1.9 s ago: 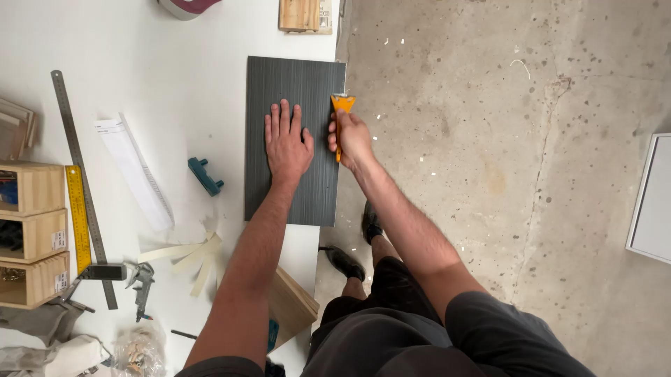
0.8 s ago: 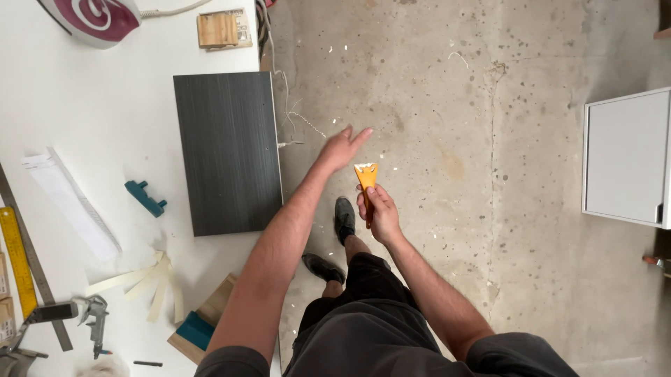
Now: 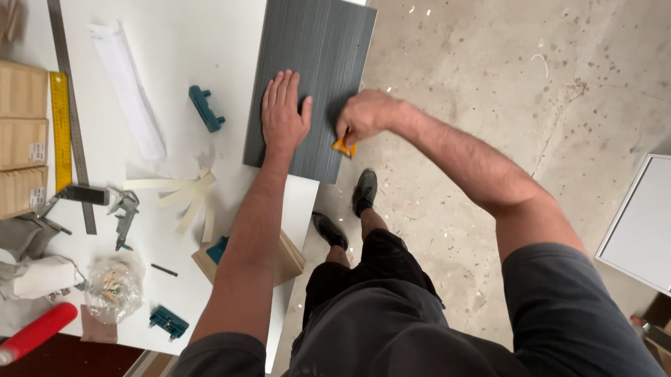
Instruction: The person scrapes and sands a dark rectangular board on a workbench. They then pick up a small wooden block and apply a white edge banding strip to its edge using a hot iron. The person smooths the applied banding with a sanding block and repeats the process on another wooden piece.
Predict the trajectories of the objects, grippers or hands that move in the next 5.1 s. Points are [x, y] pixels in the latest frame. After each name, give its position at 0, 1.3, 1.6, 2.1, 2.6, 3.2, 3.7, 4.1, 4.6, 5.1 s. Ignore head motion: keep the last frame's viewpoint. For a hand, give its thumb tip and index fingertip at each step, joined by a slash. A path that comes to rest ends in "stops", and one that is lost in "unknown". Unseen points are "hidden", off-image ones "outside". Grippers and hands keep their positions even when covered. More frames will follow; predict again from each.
yellow plastic scraper: [346, 142] [343, 134] [380, 17] [428, 205] [436, 213] [379, 234] [268, 193] [276, 193] stops
wooden sanding block: outside outside outside outside outside outside outside outside outside [350, 154]
left hand: [309, 96]/[296, 75] [301, 99]/[295, 77] [302, 98]/[296, 76] [367, 69]/[327, 22] [375, 112]/[352, 65] [378, 211]/[373, 211] [264, 189]/[260, 186] [303, 88]/[292, 70] [321, 91]/[298, 66] [310, 94]/[296, 69]
right hand: [347, 149]/[342, 146] [346, 122]/[343, 125] outside [432, 194]/[426, 195] [435, 203]/[432, 205] [383, 241]/[376, 234] [258, 195]/[261, 183] [320, 135]/[321, 132] outside [345, 169]/[344, 161]

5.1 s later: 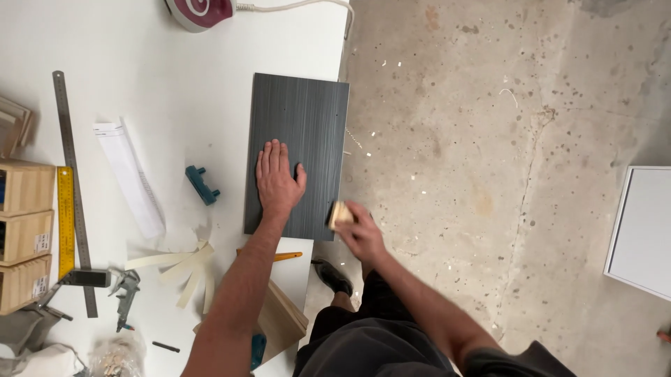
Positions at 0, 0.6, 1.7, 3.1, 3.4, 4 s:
dark gray rectangular board: [296, 157] [296, 157] [296, 157] [296, 157] [296, 157] [320, 155]
wooden sanding block: [341, 216] [334, 219] [343, 114] [326, 44] stops
left hand: [299, 164]/[284, 146] [296, 166]/[283, 147] [294, 169]/[283, 149] [291, 168]/[283, 149] [290, 167]/[283, 148] [289, 152]/[252, 145]
right hand: [338, 229]/[336, 223] [333, 232]/[337, 216] [338, 129]/[336, 120] [357, 126]/[337, 75] [339, 268]/[323, 253] [364, 170]/[364, 166]

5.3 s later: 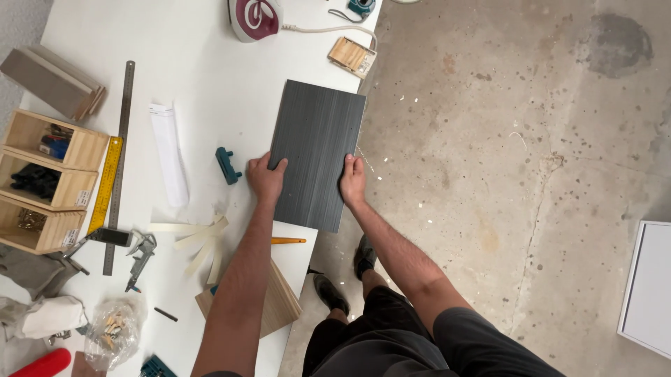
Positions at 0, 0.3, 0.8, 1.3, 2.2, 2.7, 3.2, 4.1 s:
wooden sanding block: [351, 57] [351, 57] [338, 73] [358, 185] [354, 215] [356, 138] [362, 108] [341, 191]
left hand: [285, 160]/[270, 154] [304, 159]/[298, 142] [302, 145]/[293, 136] [360, 181]/[360, 183] [331, 149]/[320, 129] [330, 154]/[321, 134] stops
right hand: [350, 156]/[347, 166] [358, 115]/[368, 114] [346, 87]/[353, 78] [352, 201]/[358, 176] [343, 228]/[350, 214] [351, 146]/[356, 133] [352, 114]/[355, 105] [333, 204]/[334, 198]

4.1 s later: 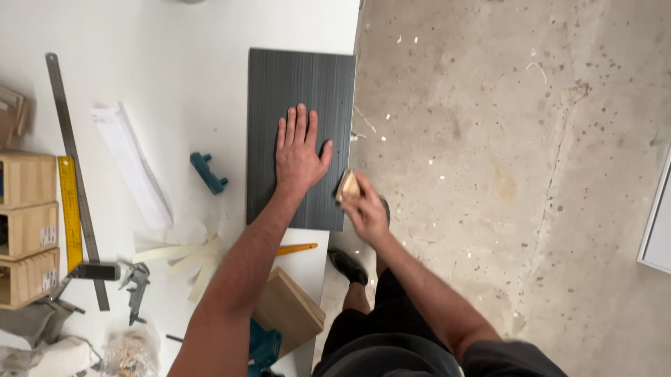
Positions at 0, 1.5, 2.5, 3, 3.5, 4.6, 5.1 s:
yellow plastic scraper: [283, 250] [283, 250] [283, 250] [283, 250] [283, 250] [338, 253] [348, 149]
wooden sanding block: [348, 186] [357, 110] [349, 188] [360, 103] hidden hidden [322, 15]
left hand: [330, 141]/[315, 113] [332, 141]/[318, 114] [328, 146]/[317, 119] [327, 145]/[316, 118] [317, 138]/[314, 117] [317, 143]/[315, 121] [316, 145]/[318, 124]
right hand: [341, 203]/[341, 195] [345, 119]/[353, 94] [342, 210]/[343, 195] [348, 122]/[352, 107] unknown

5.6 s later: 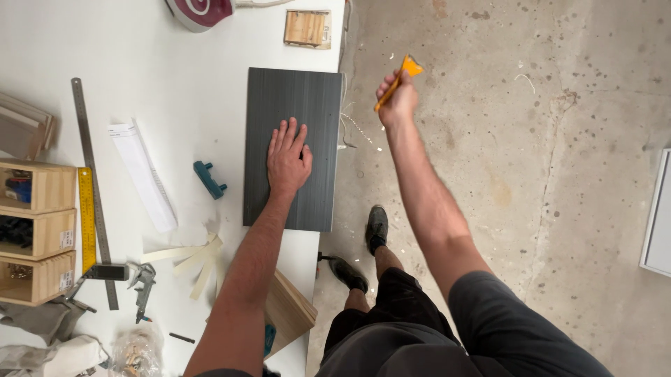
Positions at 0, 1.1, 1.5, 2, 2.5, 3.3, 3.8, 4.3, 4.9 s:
yellow plastic scraper: [402, 80] [391, 207] [338, 171] [321, 234] [299, 266] stops
wooden sanding block: [307, 28] [307, 28] [307, 28] [307, 28] [307, 28] [307, 28] [293, 17] [355, 146] [345, 141]
left hand: [305, 146]/[305, 127] [360, 140]/[350, 132] [295, 145]/[285, 129] [296, 145]/[285, 128] [273, 141]/[268, 130] [273, 143]/[268, 130] [277, 143]/[269, 129] [281, 144]/[269, 130] [297, 153]/[275, 135]
right hand: [397, 72]/[388, 74] [387, 216]/[382, 197] [341, 183]/[325, 177] [325, 243]/[312, 238] [285, 256]/[280, 243] [322, 201]/[315, 199] [290, 37]/[296, 23] [348, 163]/[354, 152] [336, 157]/[339, 147]

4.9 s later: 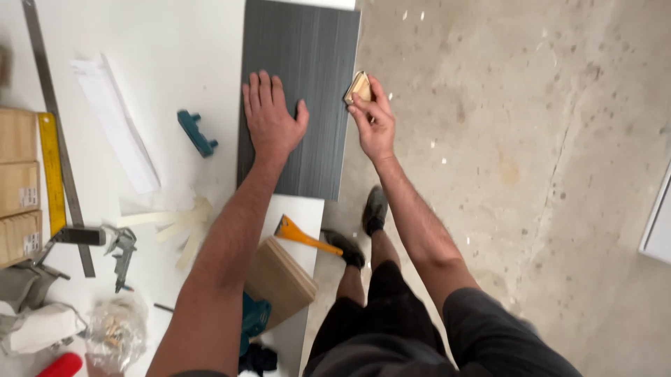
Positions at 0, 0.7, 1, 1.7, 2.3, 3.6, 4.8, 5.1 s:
wooden sanding block: [359, 90] [348, 136] [353, 83] [352, 104] [358, 43] [341, 117] [345, 51] [342, 117]
left hand: [302, 103]/[276, 78] [294, 97]/[271, 73] [298, 102]/[274, 74] [304, 101]/[282, 62] [306, 101]/[284, 61] [301, 102]/[281, 66] stops
right hand: [350, 107]/[353, 95] [337, 161]/[343, 147] [332, 190]/[342, 165] [344, 109]/[345, 98] [347, 48]/[350, 40] [328, 161]/[333, 131] [339, 68]/[349, 38] [333, 141]/[339, 115]

